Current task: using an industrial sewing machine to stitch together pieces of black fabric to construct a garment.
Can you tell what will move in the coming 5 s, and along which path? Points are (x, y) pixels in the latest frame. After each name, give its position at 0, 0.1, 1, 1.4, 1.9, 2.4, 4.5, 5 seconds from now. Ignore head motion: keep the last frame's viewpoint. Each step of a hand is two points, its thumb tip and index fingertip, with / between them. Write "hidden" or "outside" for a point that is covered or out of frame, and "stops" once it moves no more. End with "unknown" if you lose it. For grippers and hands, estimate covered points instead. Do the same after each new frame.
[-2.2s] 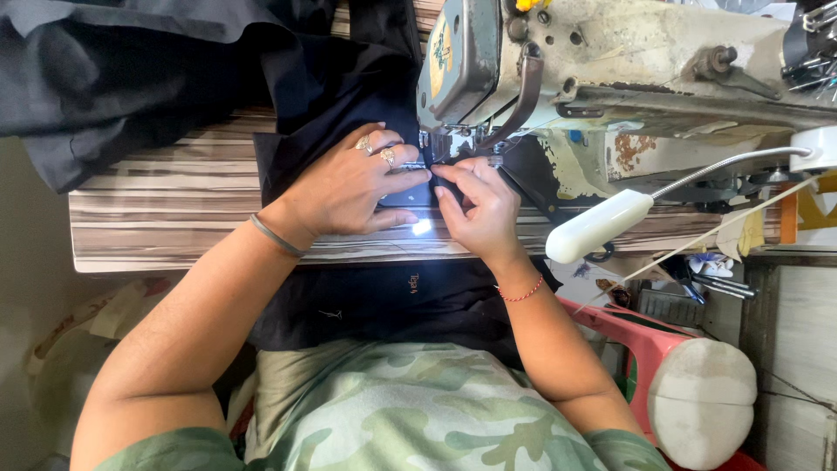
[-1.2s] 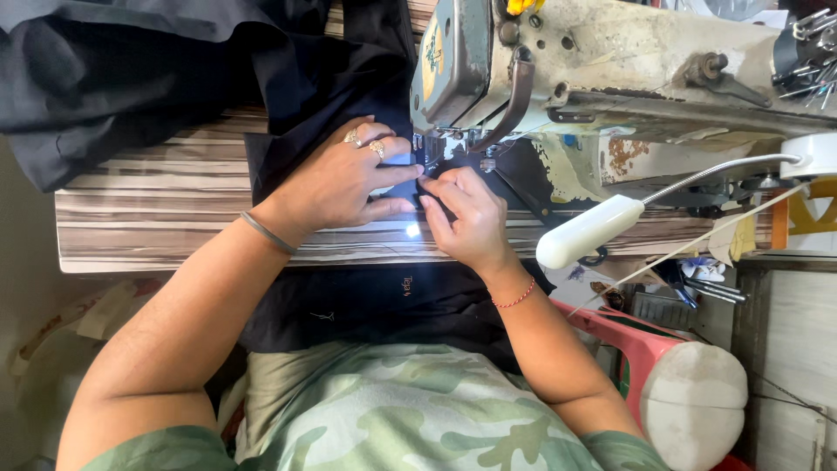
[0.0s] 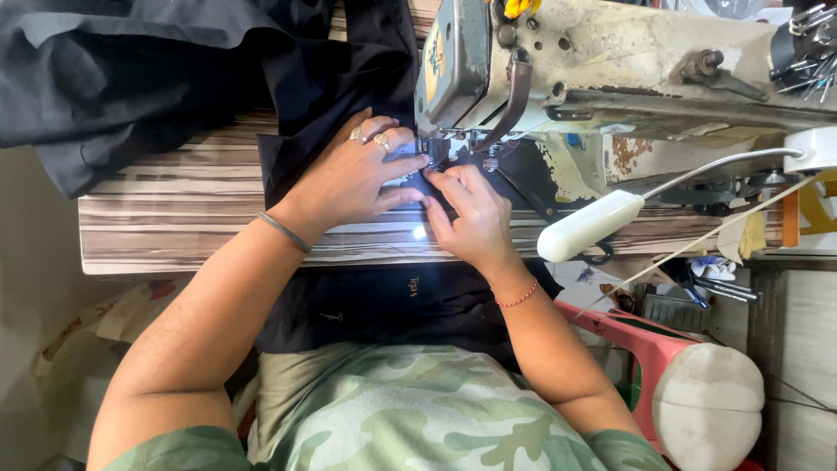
black fabric garment: (288, 81) (288, 79) (234, 54) (225, 53) (186, 86) (192, 112) (188, 153) (202, 170)
small black thread snips: (524, 195) (524, 195) (510, 182) (504, 177) (497, 191) (422, 172) (496, 189) (481, 186)
left hand: (421, 196)/(422, 166) (420, 185)/(419, 164) (408, 131)/(422, 105) (407, 130)/(412, 91) (361, 166)/(352, 148) (377, 207)/(369, 195) (379, 290)/(358, 282) (376, 284)/(374, 279)
right hand: (427, 195)/(426, 179) (427, 195)/(425, 178) (478, 183)/(469, 174) (515, 184)/(508, 163) (493, 186)/(489, 190) (418, 181)/(434, 177) (628, 227)/(623, 217) (492, 196)/(486, 188)

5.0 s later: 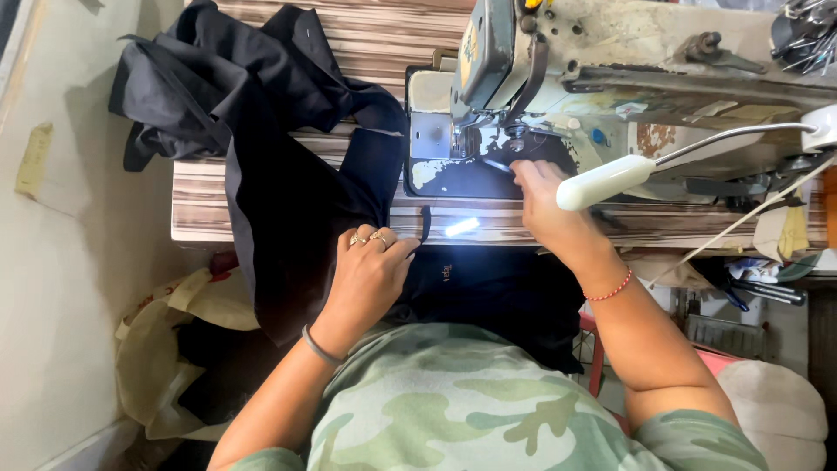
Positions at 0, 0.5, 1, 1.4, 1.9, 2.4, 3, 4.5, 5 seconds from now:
black fabric garment: (272, 150) (264, 157) (263, 145) (263, 159) (262, 165) (264, 170) (281, 224) (388, 229) (380, 221)
small black thread snips: (507, 170) (452, 192) (459, 187) (440, 199) (435, 199) (509, 155) (527, 163) stops
left hand: (410, 257)/(409, 253) (420, 269)/(419, 262) (411, 181)/(395, 177) (422, 228)/(428, 172) (421, 234)/(433, 179) (412, 247)/(427, 215) (354, 167)/(360, 138) (424, 140)/(419, 138) (411, 130)/(404, 142)
right hand: (518, 180)/(512, 174) (454, 199)/(469, 205) (465, 196)/(471, 201) (455, 209)/(462, 208) (446, 208)/(451, 209) (484, 187)/(485, 152) (439, 324)/(422, 328) (497, 222)/(494, 223) (511, 206)/(507, 200)

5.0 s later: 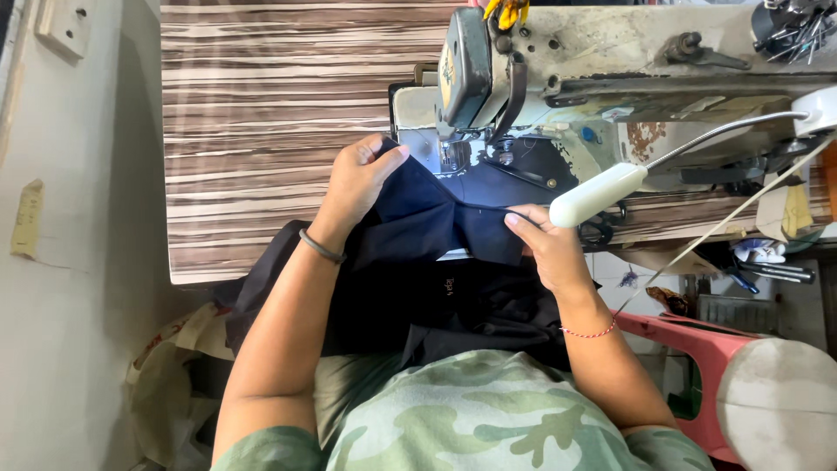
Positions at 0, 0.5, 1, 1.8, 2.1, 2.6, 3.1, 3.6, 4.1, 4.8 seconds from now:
black fabric garment: (379, 246) (387, 245) (381, 249) (381, 269) (390, 267) (387, 268) (403, 279) (414, 299) (412, 293) (394, 269)
left hand: (401, 152)/(395, 165) (388, 151)/(381, 169) (402, 159)/(395, 164) (384, 179)/(377, 194) (374, 172)/(374, 183) (369, 179)/(371, 185) (390, 182)/(387, 196) (412, 193)/(407, 209) (414, 200)/(393, 219) (411, 168)/(400, 164)
right hand: (509, 218)/(504, 211) (521, 205)/(520, 204) (522, 193)/(517, 194) (526, 208)/(517, 211) (515, 203)/(511, 207) (504, 216)/(503, 221) (513, 242)/(514, 237) (490, 250)/(489, 234) (456, 243)/(465, 227) (446, 213)/(441, 216)

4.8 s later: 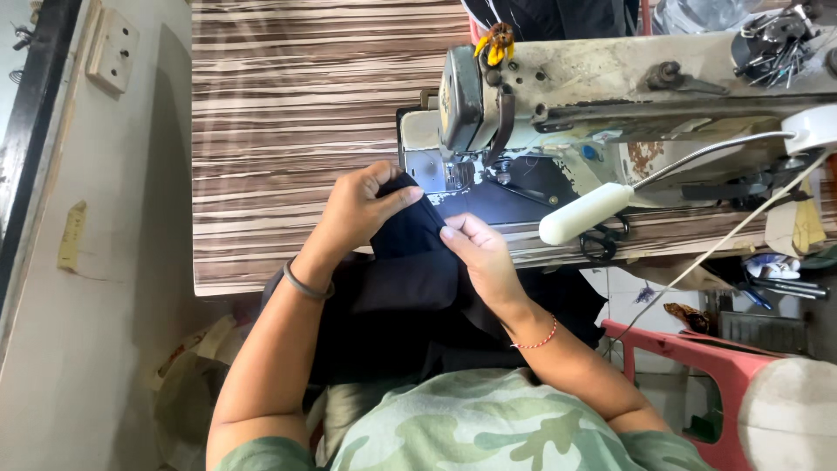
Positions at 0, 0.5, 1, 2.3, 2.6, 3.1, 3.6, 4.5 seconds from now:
black fabric garment: (399, 281) (357, 287) (360, 297) (396, 314) (399, 310) (394, 313) (394, 318) (409, 339)
left hand: (415, 187)/(405, 184) (472, 308)/(425, 287) (411, 315)/(398, 286) (428, 259)/(396, 224) (429, 257)/(404, 216) (412, 250)/(399, 228) (414, 247)/(390, 221) (429, 285)/(449, 275)
right hand: (449, 229)/(444, 231) (444, 237)/(447, 236) (459, 250)/(486, 214) (451, 266)/(447, 248) (447, 265)/(446, 250) (451, 262)/(431, 262) (441, 267)/(431, 257) (442, 260)/(439, 256)

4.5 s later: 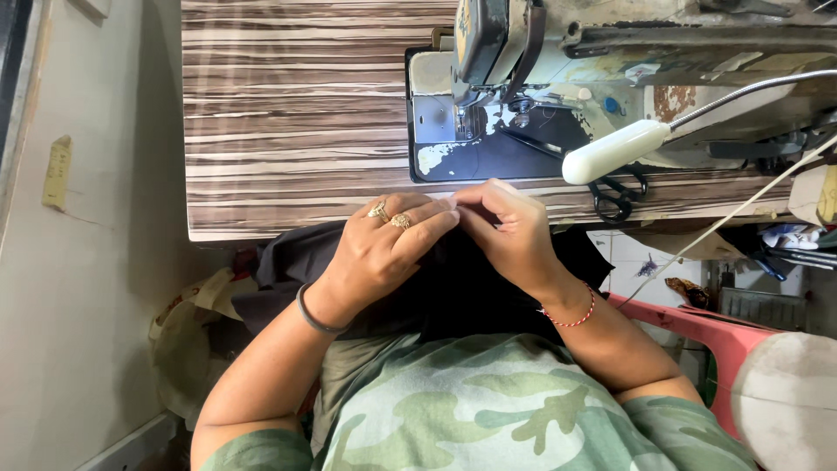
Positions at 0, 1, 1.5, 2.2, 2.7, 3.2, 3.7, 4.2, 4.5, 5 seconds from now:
black fabric garment: (412, 285) (397, 267) (354, 275) (355, 278) (358, 277) (388, 275) (404, 271) (417, 270) (422, 276) (412, 270)
left hand: (437, 226)/(458, 217) (364, 252)/(384, 238) (421, 229)/(411, 229) (402, 239)/(409, 237) (402, 247)/(396, 256) (390, 239)/(384, 244) (402, 210)/(388, 225) (411, 221)/(405, 228) (422, 217)/(415, 221) (405, 210)/(394, 199)
right hand: (451, 206)/(447, 201) (456, 203)/(451, 205) (445, 203)/(442, 209) (436, 224)/(437, 232) (425, 234)/(413, 227) (421, 218)/(415, 223) (428, 228)/(436, 215) (458, 211)/(453, 214) (467, 210)/(456, 210) (484, 215)/(483, 194)

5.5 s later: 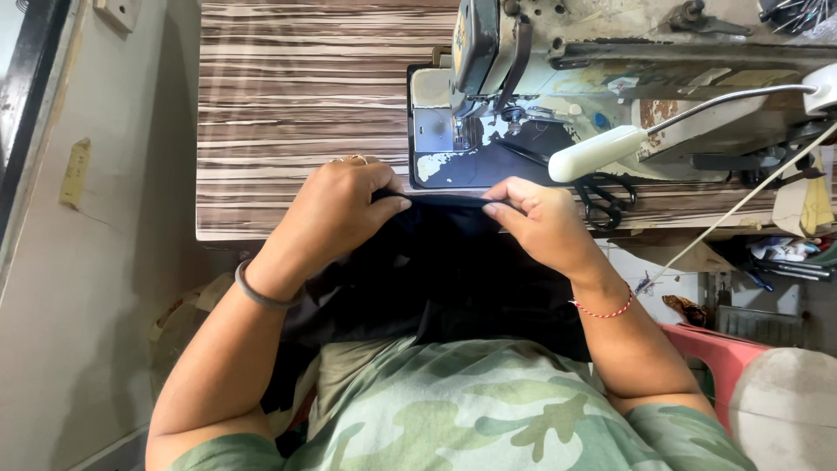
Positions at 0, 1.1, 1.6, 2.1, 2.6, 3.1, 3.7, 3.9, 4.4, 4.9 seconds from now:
black fabric garment: (412, 268) (433, 343) (427, 270) (436, 240) (431, 244) (439, 234) (443, 234) (436, 233) (424, 234) (418, 225)
left hand: (399, 205)/(395, 195) (396, 413)/(382, 415) (427, 176)/(418, 179) (443, 158)/(443, 158) (440, 154)/(441, 152) (442, 156)/(446, 153) (395, 100)/(363, 125) (442, 192)/(401, 215) (383, 169)/(366, 149) (416, 124)/(402, 123)
right hand: (498, 209)/(487, 207) (582, 402)/(573, 393) (516, 201)/(517, 190) (498, 142)/(506, 142) (507, 132)/(501, 142) (474, 155)/(470, 138) (477, 171)/(476, 162) (476, 170)/(476, 162) (467, 185)/(467, 176) (463, 179)/(465, 175)

